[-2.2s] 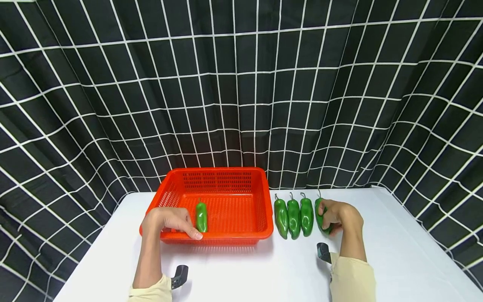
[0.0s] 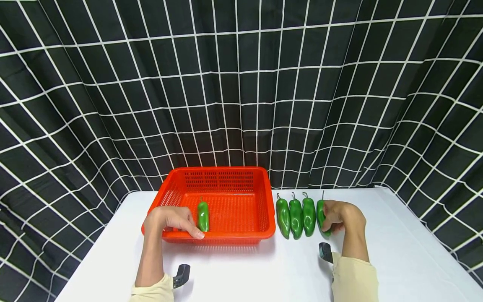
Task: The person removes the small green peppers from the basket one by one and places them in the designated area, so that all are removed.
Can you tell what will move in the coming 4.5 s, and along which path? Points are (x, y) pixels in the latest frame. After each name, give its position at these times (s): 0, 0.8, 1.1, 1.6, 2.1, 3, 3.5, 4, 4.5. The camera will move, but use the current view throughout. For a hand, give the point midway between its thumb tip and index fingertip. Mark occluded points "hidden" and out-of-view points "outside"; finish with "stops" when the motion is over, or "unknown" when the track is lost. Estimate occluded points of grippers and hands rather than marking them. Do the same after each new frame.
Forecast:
green pepper: (204, 217) (204, 217) (204, 217) (204, 217) (204, 217) (227, 214) (226, 211) (232, 208) (244, 196)
right hand: (333, 225) (332, 220) (310, 199) (237, 203) (218, 225) (229, 221) (230, 227) (238, 219) (253, 210)

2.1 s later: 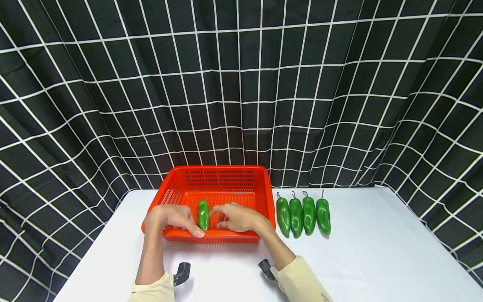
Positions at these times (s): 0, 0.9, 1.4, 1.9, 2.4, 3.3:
green pepper: (204, 216) (228, 213) (227, 210) (232, 207) (245, 195) (284, 173)
right hand: (219, 224) (229, 220) (230, 226) (238, 218) (253, 209) (290, 190)

